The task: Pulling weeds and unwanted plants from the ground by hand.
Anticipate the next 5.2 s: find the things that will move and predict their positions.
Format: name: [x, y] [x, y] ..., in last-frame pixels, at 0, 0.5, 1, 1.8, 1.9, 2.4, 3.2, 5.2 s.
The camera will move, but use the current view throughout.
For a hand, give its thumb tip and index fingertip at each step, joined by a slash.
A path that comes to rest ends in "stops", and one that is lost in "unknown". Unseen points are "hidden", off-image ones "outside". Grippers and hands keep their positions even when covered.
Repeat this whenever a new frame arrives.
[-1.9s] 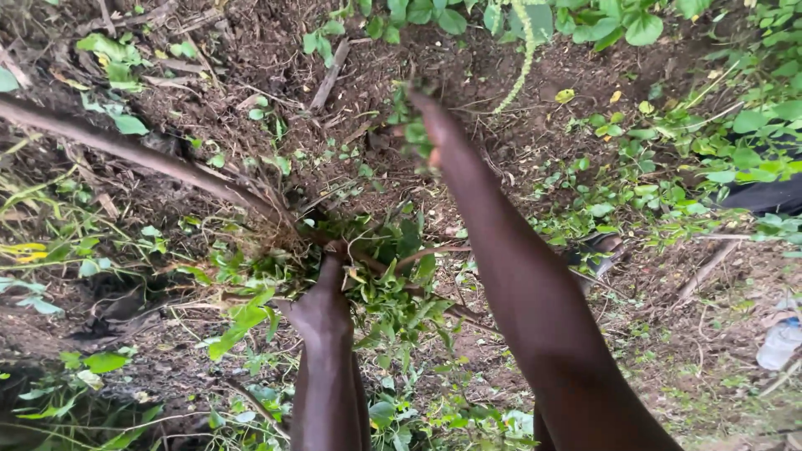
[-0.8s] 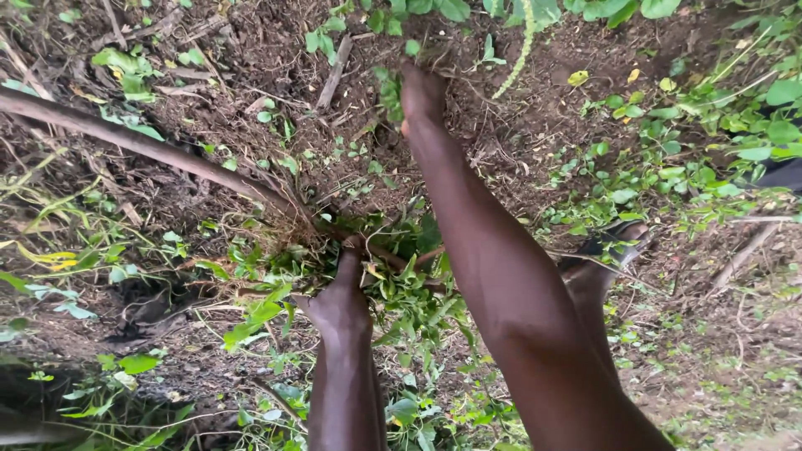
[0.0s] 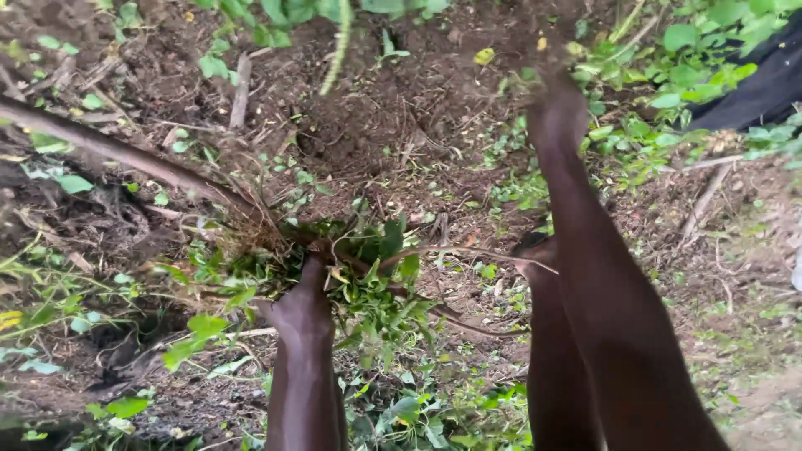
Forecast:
bundle of weeds with a long wooden stick: [307, 266] [338, 252] [341, 251] [364, 248] [362, 249] [336, 242] [348, 244] [419, 266]
clump of leafy weeds with roots: [539, 90] [511, 101] [549, 164] [561, 68] [555, 88] [579, 155] [566, 129] [551, 185]
left hand: [320, 250]/[304, 239] [337, 263]/[340, 239] [353, 252]/[319, 243] [373, 241]/[361, 235] [371, 242]/[352, 232] [344, 247]/[323, 241] [356, 249]/[351, 237] [378, 286]/[395, 251]
right hand: [544, 87]/[541, 79] [507, 132]/[515, 93] [555, 152]/[556, 135] [558, 83]/[557, 81] [553, 105]/[554, 94] [577, 169]/[587, 156] [550, 127]/[579, 116] [522, 168]/[528, 158]

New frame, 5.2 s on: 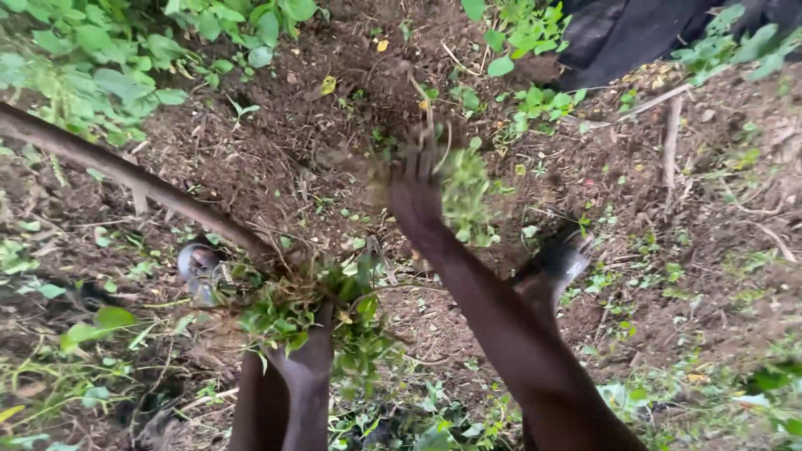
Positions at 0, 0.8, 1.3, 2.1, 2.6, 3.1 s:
bundle of weeds with a long wooden stick: [307, 298] [319, 296] [322, 291] [329, 292] [322, 291] [324, 273]
clump of leafy weeds with roots: [439, 185] [447, 229] [443, 208] [481, 203] [466, 173] [470, 178]
left hand: [256, 327]/[279, 289] [282, 307]/[296, 284] [277, 307]/[300, 283] [286, 301]/[309, 283] [293, 301]/[314, 284] [323, 279]/[301, 258]
right hand: [401, 178]/[407, 166] [423, 256]/[428, 240] [411, 184]/[427, 178] [453, 193]/[456, 183] [464, 182]/[467, 152] [464, 208]/[473, 186]

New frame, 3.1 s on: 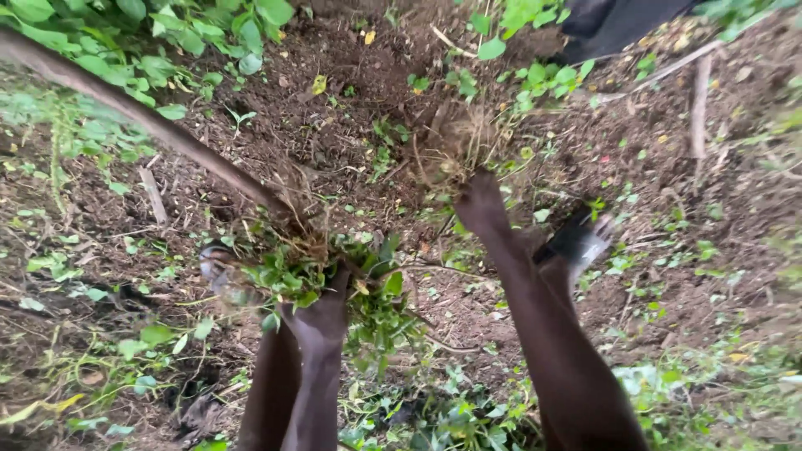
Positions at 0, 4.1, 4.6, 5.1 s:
bundle of weeds with a long wooden stick: [321, 273] hidden hidden [223, 61]
clump of leafy weeds with roots: [470, 165] outside outside outside
right hand: [465, 197]/[474, 174] outside outside outside

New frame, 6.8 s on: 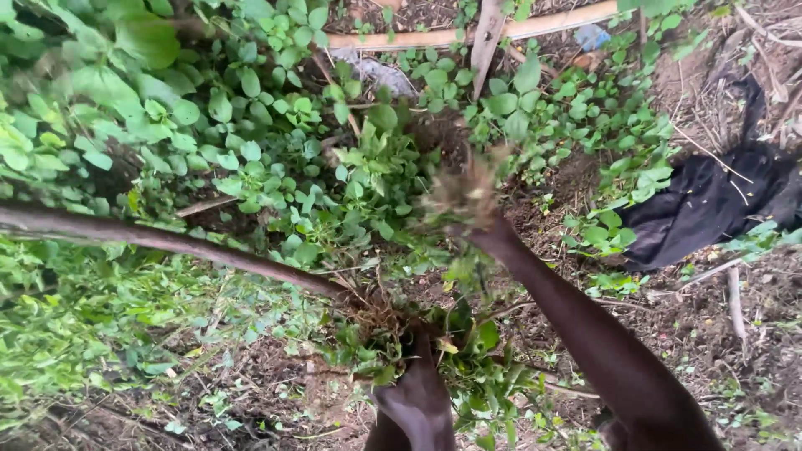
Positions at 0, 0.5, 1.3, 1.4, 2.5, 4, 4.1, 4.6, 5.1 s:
bundle of weeds with a long wooden stick: [403, 341] [378, 360] [373, 366] [373, 369] [355, 381] [334, 381] [307, 368] outside outside
clump of leafy weeds with roots: [466, 210] [394, 193] [460, 243] [471, 238] [498, 263] [588, 288] [620, 331] outside outside
left hand: [386, 381]/[400, 342] [357, 397]/[377, 346] [348, 385]/[361, 350] [358, 394]/[366, 370] [312, 413]/[332, 380] [295, 407]/[299, 360] [272, 390]/[276, 352] outside outside
right hand: [453, 222]/[446, 210] [377, 201]/[373, 193] [465, 274]/[468, 268] [478, 245]/[467, 237] [496, 271]/[498, 267] [585, 321]/[583, 308] [624, 348]/[623, 338] outside outside

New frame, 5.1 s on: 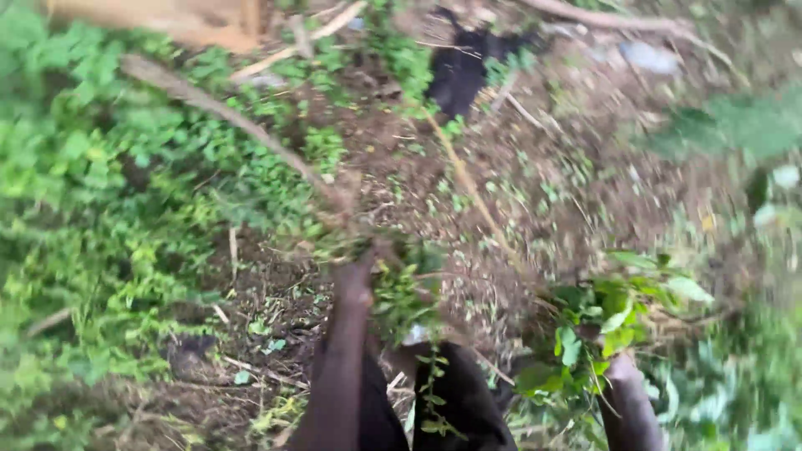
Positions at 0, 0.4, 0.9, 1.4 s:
bundle of weeds with a long wooden stick: [363, 257] [510, 351] outside outside
clump of leafy weeds with roots: [601, 326] [538, 419] outside outside
left hand: [376, 250]/[369, 242] [518, 359]/[504, 361] outside outside
right hand: [583, 342]/[575, 323] [536, 427]/[535, 407] outside outside

